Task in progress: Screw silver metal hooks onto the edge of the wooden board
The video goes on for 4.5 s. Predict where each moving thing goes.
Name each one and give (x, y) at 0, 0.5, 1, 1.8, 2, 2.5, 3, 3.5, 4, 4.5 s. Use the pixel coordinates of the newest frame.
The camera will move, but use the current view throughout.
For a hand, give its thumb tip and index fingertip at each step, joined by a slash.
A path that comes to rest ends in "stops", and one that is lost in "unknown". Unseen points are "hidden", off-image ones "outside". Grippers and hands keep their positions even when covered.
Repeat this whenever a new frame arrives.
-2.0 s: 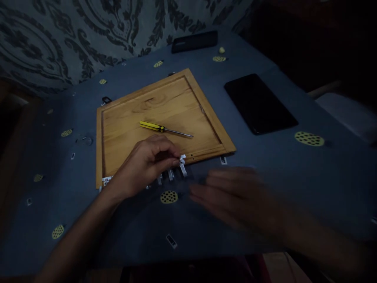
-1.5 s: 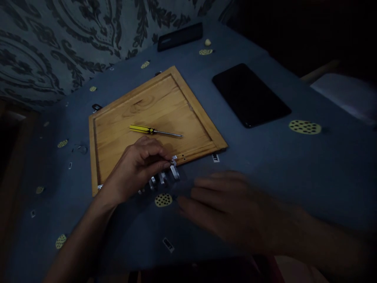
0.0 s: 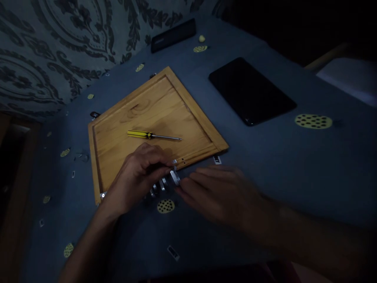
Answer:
silver metal hook rail: (144, 190) (145, 190) (144, 191) (139, 187) (136, 188) stops
left hand: (173, 167)/(176, 167) (172, 166)/(175, 166) (174, 168)/(175, 168) (169, 178)/(165, 163) (181, 192)/(169, 166) (182, 189)/(171, 169) (181, 183)/(171, 166) (182, 184)/(171, 168) (182, 184)/(170, 170) (183, 184)/(169, 171)
right hand: (184, 178)/(191, 196) (185, 179)/(190, 196) (179, 182)/(181, 187) (176, 185)/(178, 189) (177, 183)/(181, 191) (174, 182)/(185, 196) (169, 170)/(162, 174) (169, 171)/(160, 174) (169, 171)/(166, 175) (169, 171)/(168, 176)

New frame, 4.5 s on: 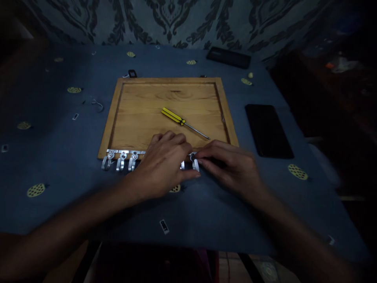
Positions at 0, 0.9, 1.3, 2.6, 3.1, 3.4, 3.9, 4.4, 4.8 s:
silver metal hook rail: (148, 160) (158, 156) (157, 157) (157, 158) (157, 159) (158, 159) (159, 159) (155, 159) (156, 160)
left hand: (198, 174)/(188, 158) (196, 172)/(195, 155) (197, 172)/(194, 155) (174, 178)/(166, 154) (174, 174)/(166, 157) (174, 174)/(167, 156) (176, 165)/(165, 145) (115, 74)/(126, 72) (161, 184)/(159, 150)
right hand: (197, 157)/(194, 161) (211, 160)/(196, 160) (207, 160)/(194, 161) (204, 160)/(193, 160) (203, 161)/(193, 161) stops

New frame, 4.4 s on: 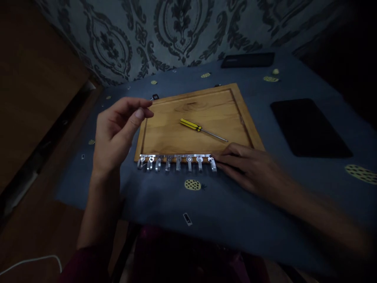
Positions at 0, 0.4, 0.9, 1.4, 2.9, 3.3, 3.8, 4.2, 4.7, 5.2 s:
left hand: (148, 109)/(153, 105) (182, 181)/(179, 154) (181, 176)/(177, 156) (183, 176)/(177, 157) (171, 174)/(170, 156) (166, 179)/(164, 152) unknown

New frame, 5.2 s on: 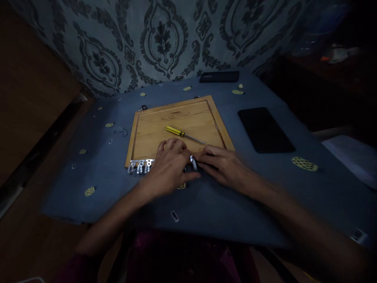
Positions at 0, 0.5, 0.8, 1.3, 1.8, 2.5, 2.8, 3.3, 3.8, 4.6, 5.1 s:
yellow and black screwdriver: (183, 134) (183, 134) (183, 134) (182, 133) (219, 116) (211, 137) (210, 138) (208, 139) (204, 142) (195, 142) (197, 140)
right hand: (198, 162)/(193, 164) (198, 161)/(193, 164) (199, 162)/(191, 163) (180, 133)/(178, 131) (208, 117)/(209, 106) (205, 140)/(208, 130) (204, 141)/(206, 131) (203, 143)/(206, 137) (197, 146)/(199, 141) (184, 147)/(189, 138) (185, 147)/(191, 134)

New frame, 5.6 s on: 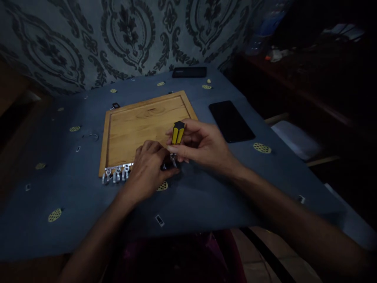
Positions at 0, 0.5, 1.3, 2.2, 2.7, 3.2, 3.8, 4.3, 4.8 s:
yellow and black screwdriver: (176, 140) (175, 140) (174, 139) (176, 143) (185, 132) (182, 133) (184, 132) (180, 136) (176, 136)
left hand: (174, 166)/(172, 156) (173, 166)/(172, 155) (172, 166)/(170, 156) (171, 165)/(169, 158) (174, 167)/(173, 154) (175, 168)/(174, 155) (190, 133)/(198, 115) (184, 127)/(187, 119) (173, 127)/(175, 117)
right hand: (163, 151)/(168, 140) (161, 152)/(174, 144) (168, 149)/(172, 146) (169, 149)/(183, 148) (176, 136)/(186, 135) (173, 137)/(187, 139) (176, 140)/(189, 145) (181, 151)/(182, 150) (186, 163)/(174, 161)

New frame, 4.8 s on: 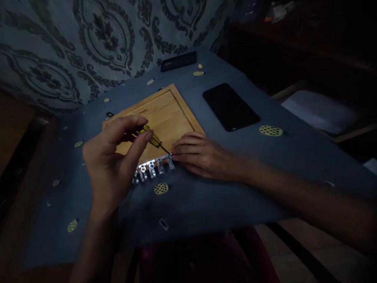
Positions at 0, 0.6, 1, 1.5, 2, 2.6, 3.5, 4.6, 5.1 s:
left hand: (150, 132)/(148, 121) (154, 132)/(158, 121) (153, 133)/(151, 118) (147, 134)/(139, 115) (147, 136)/(141, 117) (148, 137)/(139, 118) (149, 139)/(144, 119) (150, 140)/(143, 123) (150, 137)/(141, 123)

